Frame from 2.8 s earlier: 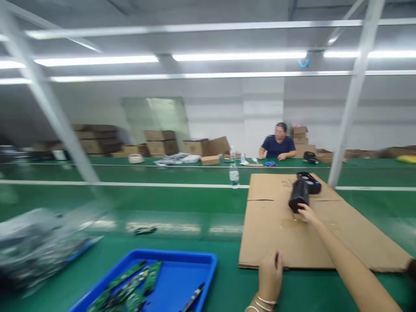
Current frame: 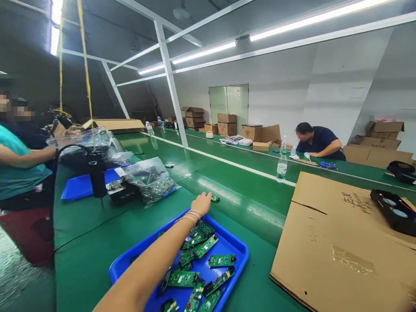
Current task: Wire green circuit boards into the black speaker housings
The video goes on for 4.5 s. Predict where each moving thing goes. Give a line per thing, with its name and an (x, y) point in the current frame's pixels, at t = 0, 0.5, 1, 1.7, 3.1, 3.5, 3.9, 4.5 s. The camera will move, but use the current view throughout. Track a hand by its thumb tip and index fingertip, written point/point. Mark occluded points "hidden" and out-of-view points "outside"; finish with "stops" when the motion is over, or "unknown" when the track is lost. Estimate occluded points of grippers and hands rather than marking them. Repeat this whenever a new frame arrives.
green circuit board: (214, 198) (225, 194) hidden hidden hidden hidden hidden hidden
left hand: (213, 204)/(211, 199) (233, 199)/(232, 194) outside/(328, 279) outside outside outside outside outside

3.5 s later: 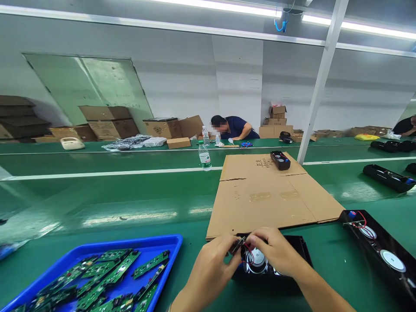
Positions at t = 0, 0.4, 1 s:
green circuit board: (237, 246) (244, 266) (252, 260)
left hand: (235, 247)/(239, 251) (244, 261)/(249, 254) (252, 254)/(258, 249)
right hand: (251, 237)/(251, 250) (285, 274)/(277, 262) (288, 246)/(273, 249)

